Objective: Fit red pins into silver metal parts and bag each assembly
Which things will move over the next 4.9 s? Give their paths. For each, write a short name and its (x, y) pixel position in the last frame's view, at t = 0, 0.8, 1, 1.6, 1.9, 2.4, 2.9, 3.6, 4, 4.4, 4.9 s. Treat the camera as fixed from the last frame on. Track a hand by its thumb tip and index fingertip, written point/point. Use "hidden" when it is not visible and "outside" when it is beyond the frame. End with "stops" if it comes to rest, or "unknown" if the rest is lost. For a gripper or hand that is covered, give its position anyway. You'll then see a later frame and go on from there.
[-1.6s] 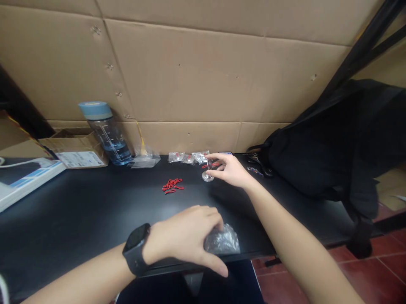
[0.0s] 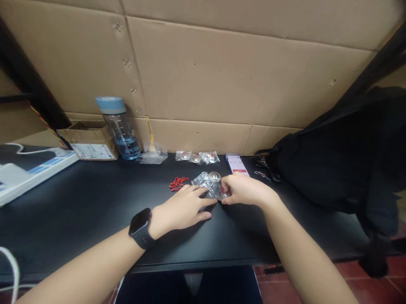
silver metal assembly with red pins: (224, 191) (224, 192) (224, 192) (214, 191) (212, 183) (206, 183) (208, 185) (207, 187) (207, 188) (206, 186) (205, 183)
left hand: (211, 215)/(219, 202) (214, 218)/(221, 204) (214, 219)/(222, 205) (212, 219)/(221, 206) (211, 220)/(220, 207) (197, 189)/(199, 188) (199, 189)/(199, 191) (201, 189)/(207, 185) (209, 195)/(211, 188) (197, 189)/(207, 180) (195, 182)/(200, 171)
right hand: (225, 204)/(227, 194) (226, 204)/(225, 195) (225, 205)/(225, 196) (220, 197)/(212, 187) (210, 186)/(206, 179) (218, 180)/(215, 179) (217, 187)/(218, 187) (214, 186)/(219, 185) (214, 186)/(209, 188) (211, 193)/(210, 189) (210, 188)/(211, 187)

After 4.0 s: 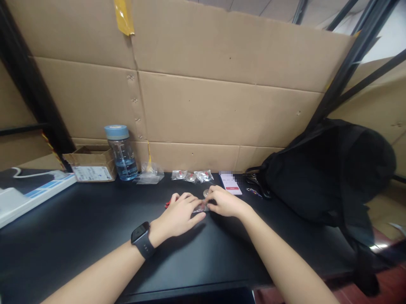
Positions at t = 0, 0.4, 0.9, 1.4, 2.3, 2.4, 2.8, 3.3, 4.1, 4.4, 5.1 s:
clear plastic bag: (201, 206) (199, 205) (199, 201) (199, 201) (199, 177) (199, 178) stops
silver metal assembly with red pins: (201, 206) (200, 205) (199, 201) (200, 201) (199, 177) (199, 178) stops
silver metal disc: (207, 193) (207, 193) (207, 193) (207, 193) (207, 193) (207, 193) (208, 192) (208, 191) (195, 186) (191, 184) (193, 187)
red pin: hidden hidden hidden hidden hidden hidden (183, 205) (189, 196) (192, 188) stops
left hand: (203, 214)/(205, 206) (192, 208)/(201, 198) (190, 201)/(195, 190) (189, 201)/(194, 190) (171, 190)/(172, 193) (177, 194)/(177, 196) (181, 208)/(182, 207) (186, 195)/(186, 198) (191, 188)/(192, 190) (189, 188)/(191, 189) (188, 190)/(191, 191)
right hand: (208, 205)/(203, 206) (205, 212)/(204, 207) (204, 207)/(205, 205) (203, 205)/(202, 204) (205, 177)/(207, 178) (206, 178)/(208, 178) (207, 199)/(204, 188) (208, 197)/(207, 187) (195, 197)/(198, 182) (193, 198)/(197, 182) (191, 201)/(194, 183)

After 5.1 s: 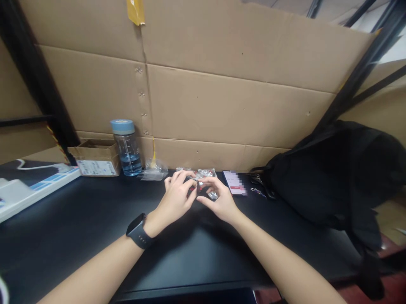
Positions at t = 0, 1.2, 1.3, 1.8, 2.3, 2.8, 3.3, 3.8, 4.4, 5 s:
silver metal disc: (200, 186) (203, 190) (202, 191) (203, 196) (203, 214) (204, 217) stops
silver metal disc: (213, 194) hidden hidden hidden hidden (213, 193) (214, 192) (214, 184) (203, 185) (202, 182)
red pin: (198, 188) (206, 188) (206, 188) (206, 194) (206, 209) (206, 213) stops
red pin: hidden hidden hidden hidden hidden (190, 199) (194, 191) (197, 188) stops
left hand: (194, 189)/(197, 189) (198, 197)/(200, 186) (197, 196)/(201, 181) (203, 201)/(205, 194) (184, 193)/(184, 194) (188, 197)/(188, 201) (194, 190)/(193, 192) (198, 187)/(198, 189) (200, 186)/(200, 189) (197, 185)/(197, 185)
right hand: (198, 199)/(201, 182) (207, 186)/(206, 189) (208, 187)/(207, 190) (207, 189)/(206, 192) (206, 204)/(207, 208) (214, 201)/(210, 192) (215, 198)/(212, 192) (211, 190)/(213, 182) (202, 197)/(208, 186) (205, 189)/(205, 176)

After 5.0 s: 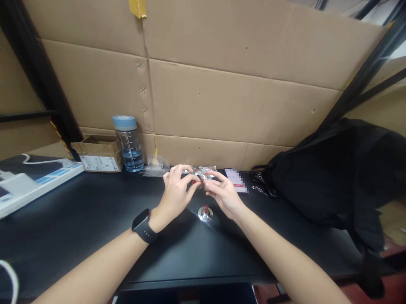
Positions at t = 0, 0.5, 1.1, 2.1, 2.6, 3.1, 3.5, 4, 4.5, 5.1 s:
silver metal disc: (205, 214) (205, 214) (205, 214) (200, 186) (199, 188) (208, 183) (210, 180) (211, 178) (212, 178) (217, 174)
silver metal disc: (203, 179) (204, 178) (206, 190) (205, 186) (202, 188) (210, 183) (212, 180) (213, 178) (214, 178) (219, 174)
red pin: (207, 210) (207, 210) (207, 210) (197, 186) (195, 185) hidden hidden hidden hidden (215, 175)
red pin: (200, 182) (202, 184) (203, 189) (208, 185) (204, 186) (210, 183) (214, 181) (215, 179) (216, 179) (222, 174)
clear plastic bag: hidden hidden hidden hidden hidden hidden hidden (155, 167) (157, 167) (199, 191)
left hand: (198, 182)/(198, 182) (198, 181)/(199, 180) (203, 193)/(204, 191) (200, 185)/(199, 188) (201, 185)/(199, 187) (164, 172)/(164, 170) (150, 170)/(151, 170) (149, 170)/(150, 169) (152, 165)/(153, 167) (194, 186)/(198, 189)
right hand: (206, 186)/(207, 173) (205, 186)/(210, 177) (206, 187)/(210, 179) (207, 187)/(206, 188) (204, 189)/(200, 178) (209, 182)/(206, 174) (208, 186)/(208, 173) (210, 184)/(210, 172) (210, 185)/(209, 173) (217, 179)/(217, 166)

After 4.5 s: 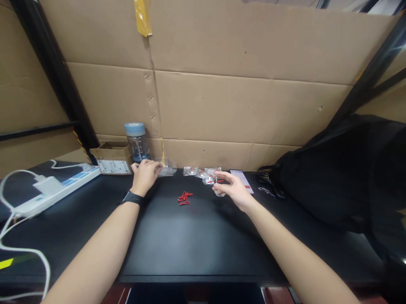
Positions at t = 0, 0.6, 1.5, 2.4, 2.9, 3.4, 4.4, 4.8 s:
silver metal disc: (216, 179) (222, 175) (223, 195) (223, 203) (222, 203) (213, 201) (209, 193) (210, 196)
silver metal disc: (218, 179) (224, 175) (229, 192) (228, 201) (226, 201) (215, 200) (211, 193) (212, 196)
red pin: hidden (219, 175) (224, 191) (225, 200) (224, 200) hidden hidden hidden
red pin: (220, 180) (227, 175) (230, 192) (230, 201) (228, 201) hidden hidden hidden
clear plastic bag: (165, 169) (205, 191) (209, 201) (210, 199) (209, 198) (209, 198) (209, 203) (207, 202)
left hand: (160, 167)/(161, 169) (200, 186)/(203, 190) (209, 195)/(212, 201) (206, 206)/(213, 207) (202, 218)/(219, 218) (203, 218)/(218, 220) (192, 206)/(209, 198) (204, 216)/(210, 196)
right hand: (214, 185)/(214, 174) (221, 180)/(221, 167) (224, 204)/(221, 197) (226, 216)/(223, 207) (222, 215)/(221, 205) (216, 209)/(210, 198) (220, 201)/(210, 196) (213, 200)/(212, 200)

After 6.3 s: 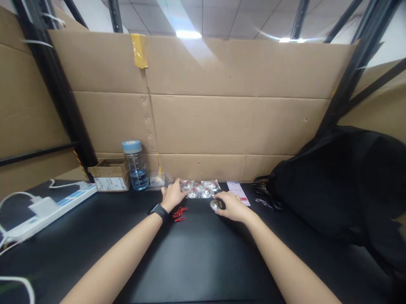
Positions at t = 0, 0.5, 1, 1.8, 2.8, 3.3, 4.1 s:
silver metal disc: (216, 204) (216, 207) (216, 206) (203, 198) (201, 198) (203, 197) (203, 223)
red pin: hidden (187, 210) (191, 199) (200, 201) (200, 200) (202, 200) (206, 221)
left hand: (188, 191)/(184, 186) (187, 210)/(186, 208) (192, 203)/(191, 205) (200, 202)/(199, 202) (198, 198)/(199, 199) (198, 198)/(200, 196) (181, 201)/(179, 202)
right hand: (217, 212)/(214, 201) (219, 214)/(213, 204) (218, 211)/(215, 200) (205, 209)/(205, 193) (205, 201)/(203, 201) (206, 201)/(205, 203) (208, 217)/(208, 219)

